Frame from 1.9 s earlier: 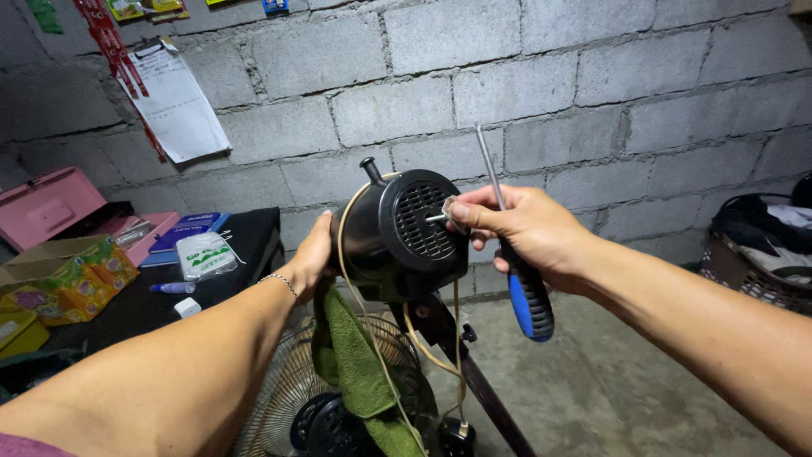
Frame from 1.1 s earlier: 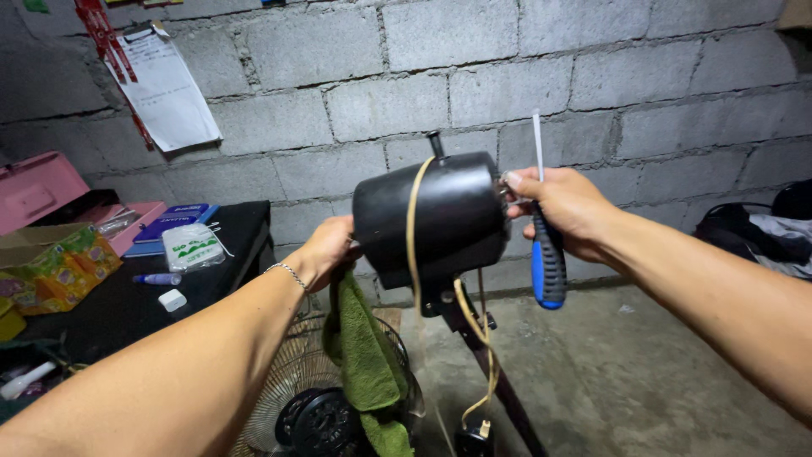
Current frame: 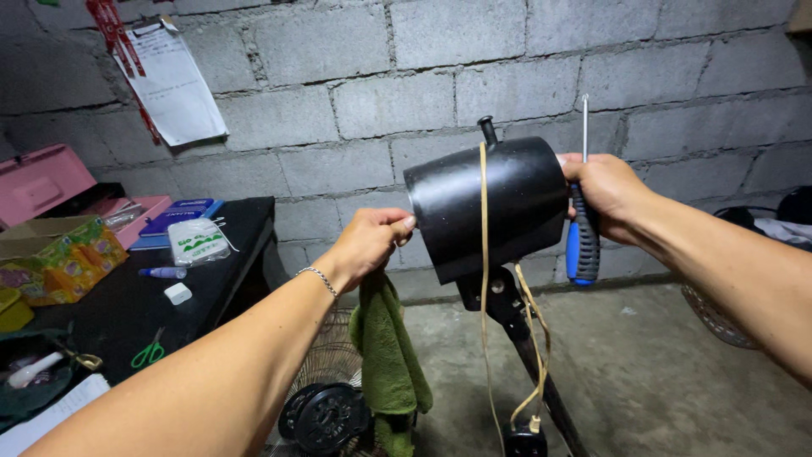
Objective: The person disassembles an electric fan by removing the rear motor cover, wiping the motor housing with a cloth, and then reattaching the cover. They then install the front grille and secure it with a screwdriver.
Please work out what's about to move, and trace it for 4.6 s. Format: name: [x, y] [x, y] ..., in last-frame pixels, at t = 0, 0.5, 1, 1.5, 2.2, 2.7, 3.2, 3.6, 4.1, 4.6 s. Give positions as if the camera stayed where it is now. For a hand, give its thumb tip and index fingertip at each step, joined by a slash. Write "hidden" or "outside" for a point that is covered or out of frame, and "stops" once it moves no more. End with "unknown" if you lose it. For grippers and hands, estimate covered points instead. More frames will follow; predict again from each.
blue and black screwdriver: [584, 206] [613, 196] [606, 205] [590, 223] [600, 226] [604, 214] [614, 215] [596, 209] [579, 230] [584, 231]
green cloth: [387, 353] [396, 354] [404, 358] [395, 353] [395, 355] [393, 356] [395, 356] [391, 358] [376, 364] [376, 362]
black fan motor head: [486, 206] [507, 207] [509, 205] [486, 206] [486, 208] [483, 208] [484, 206] [473, 209] [442, 224] [442, 222]
small metal thumb screw: hidden hidden hidden hidden hidden [561, 180] [556, 182] [552, 183] [526, 198] [519, 193]
left hand: [414, 219]/[419, 229] [429, 221]/[433, 228] [432, 217]/[436, 225] [413, 219]/[417, 235] [413, 223]/[413, 241] [413, 224]/[414, 238] [416, 221]/[416, 238] [405, 229]/[407, 241] [369, 248]/[383, 242] [377, 245]/[385, 243]
right hand: [555, 173]/[540, 171] [579, 153]/[567, 160] [580, 173]/[564, 164] [566, 171]/[562, 186] [565, 172]/[562, 192] [571, 174]/[561, 176] [568, 176]/[563, 178] [556, 168]/[565, 201] [532, 190]/[532, 203] [528, 208]/[527, 216]

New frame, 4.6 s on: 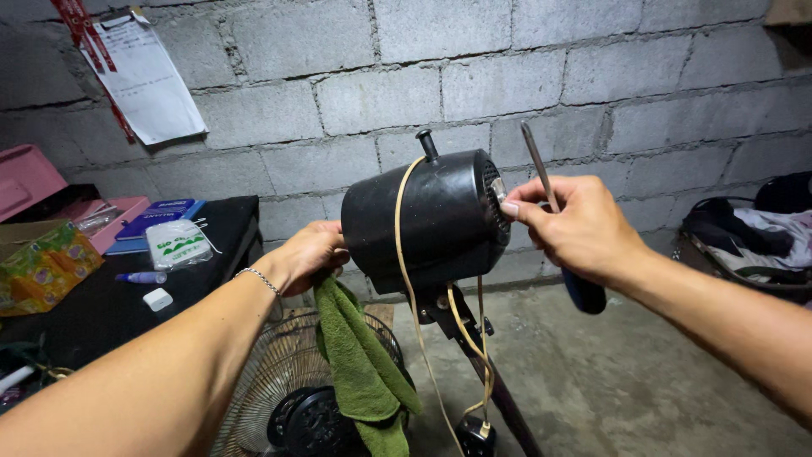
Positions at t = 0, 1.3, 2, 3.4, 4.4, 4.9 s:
blue and black screwdriver: [563, 228] [553, 212] [557, 216] [570, 215] [562, 223] [570, 220]
right hand: [508, 206]/[508, 214] [508, 197]/[505, 193] [513, 199]/[517, 196] [520, 189]/[519, 186] [514, 195]/[516, 197] [519, 189]/[517, 196]

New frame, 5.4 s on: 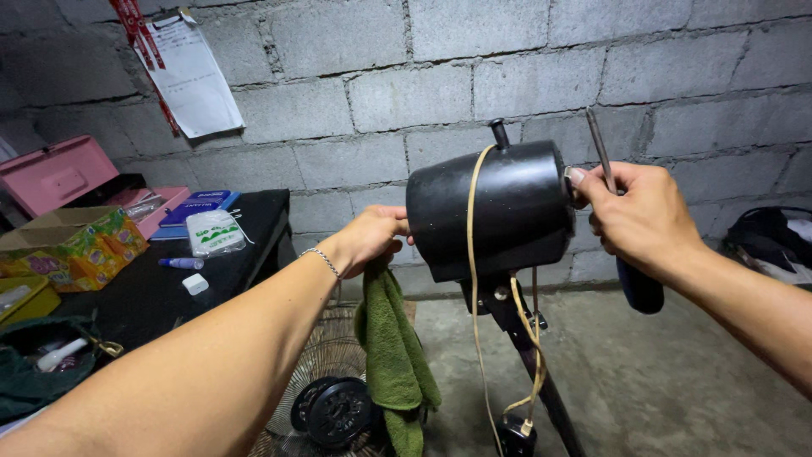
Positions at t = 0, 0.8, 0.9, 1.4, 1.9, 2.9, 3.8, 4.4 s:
blue and black screwdriver: [622, 221] [614, 227] [615, 228] [619, 243] [632, 218] [595, 186] [590, 167] [578, 149]
green cloth: [395, 353] [393, 348] [392, 349] [389, 345] [399, 340] [424, 311] [465, 317] [481, 288]
black fan motor head: [488, 209] [488, 208] [489, 209] [488, 206] [503, 202] [512, 172] [503, 181] [490, 171]
small metal thumb screw: [568, 178] [568, 186] [570, 187] [571, 186] [590, 178] hidden [541, 117] [508, 103]
left hand: [413, 234]/[420, 235] [411, 232]/[421, 233] [412, 231]/[420, 235] [413, 230]/[422, 232] [425, 223]/[434, 229] [470, 169]/[473, 174] [499, 167]/[497, 178] [489, 93]/[508, 115]
right hand: [574, 174]/[578, 201] [574, 177]/[575, 195] [570, 173]/[574, 204] [574, 185]/[565, 202] [590, 161]/[590, 174] [567, 160]/[576, 162] [551, 99]/[555, 102] [520, 86]/[520, 81]

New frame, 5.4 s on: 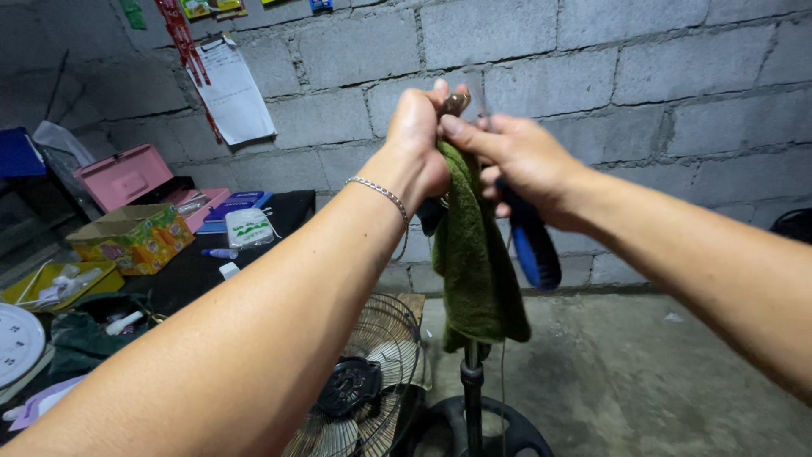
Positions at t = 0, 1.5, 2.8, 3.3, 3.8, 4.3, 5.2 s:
blue and black screwdriver: [518, 209] [547, 242] [443, 221] [466, 245] [484, 303] [458, 274] [527, 333]
green cloth: [476, 254] [524, 279] [432, 319] [453, 292] [449, 324] [434, 296] [471, 362]
small metal thumb screw: [454, 103] [384, 210] [377, 159] [395, 202] [398, 201] [384, 233] [446, 240]
left hand: [440, 94]/[458, 101] [382, 179]/[384, 206] [374, 153]/[381, 152] [405, 195]/[437, 197] [404, 187]/[437, 196] [386, 214]/[410, 229] [438, 277]/[460, 270]
right hand: [449, 122]/[460, 150] [535, 246]/[519, 236] [448, 221]/[410, 203] [406, 206]/[396, 191] [420, 246]/[434, 266] [405, 252]/[409, 232] [437, 314]/[455, 319]

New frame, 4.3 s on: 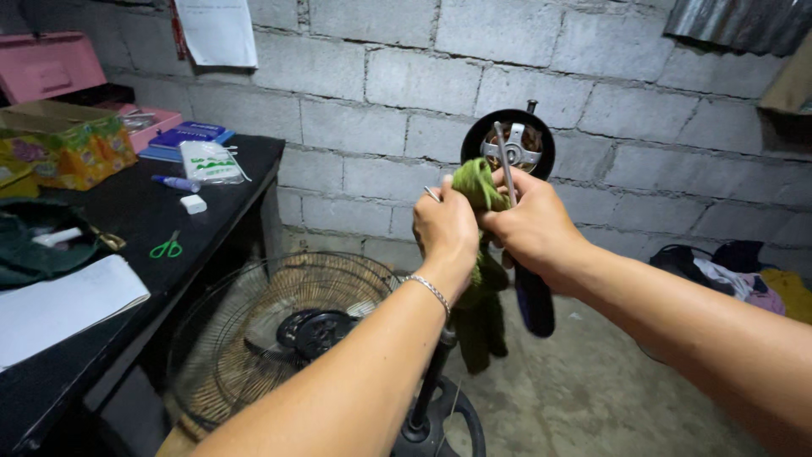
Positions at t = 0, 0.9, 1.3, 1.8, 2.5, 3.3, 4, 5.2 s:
blue and black screwdriver: [523, 241] [583, 298] [606, 284] [622, 265] [627, 275] [602, 280] [569, 245] [586, 274]
green cloth: [482, 260] [533, 320] [563, 299] [596, 299] [583, 307] [533, 305] [540, 309] [449, 336]
small metal thumb screw: [433, 194] [482, 213] [501, 220] [537, 219] [518, 249] hidden hidden [447, 265]
left hand: [443, 176]/[455, 195] [467, 245]/[488, 242] [489, 205]/[503, 216] [531, 207]/[557, 221] [513, 234]/[520, 234] [511, 250]/[513, 260] [514, 230]/[508, 243] [445, 260]/[455, 275]
right hand: [474, 214]/[479, 197] [508, 273]/[515, 281] [543, 244]/[547, 260] [579, 248]/[570, 220] [561, 252]/[556, 243] [542, 247]/[528, 228] [541, 250]/[534, 240] [527, 243]/[524, 250]

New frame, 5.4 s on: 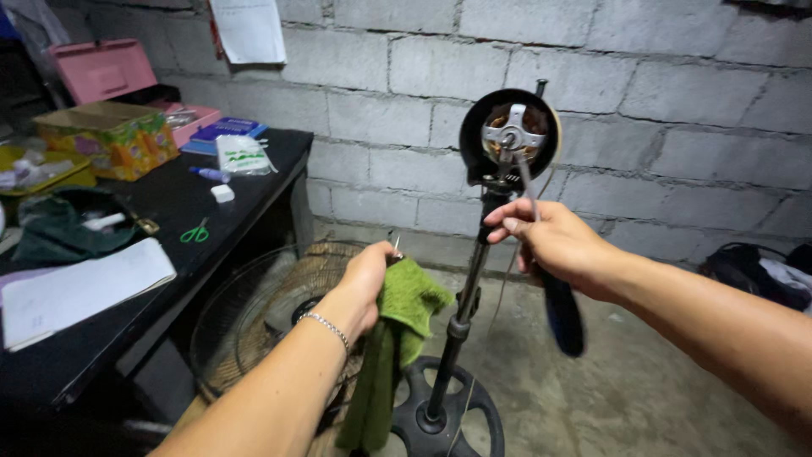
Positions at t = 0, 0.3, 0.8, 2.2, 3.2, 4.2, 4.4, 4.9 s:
blue and black screwdriver: [548, 260] [500, 284] [497, 312] [469, 325] [440, 353] [458, 370] [462, 366] [466, 300]
green cloth: [400, 317] [419, 304] [390, 327] [288, 417] outside hidden hidden hidden
small metal thumb screw: [396, 249] [399, 238] [373, 265] hidden hidden hidden hidden hidden
black plastic motor cover plate: [308, 311] [308, 311] [308, 311] [308, 311] [308, 311] [322, 360] [313, 362] [345, 259]
left hand: [396, 251]/[407, 263] [405, 238]/[423, 238] [373, 266]/[394, 274] [273, 345]/[261, 361] [313, 365]/[296, 366] [345, 358]/[345, 338] [330, 350]/[330, 337] [360, 248]/[370, 251]
right hand: [508, 220]/[492, 226] [459, 242]/[443, 238] [431, 281]/[435, 275] [417, 298]/[416, 288] [399, 334]/[399, 328] [417, 353]/[419, 347] [423, 348]/[424, 342] [411, 271]/[430, 250]

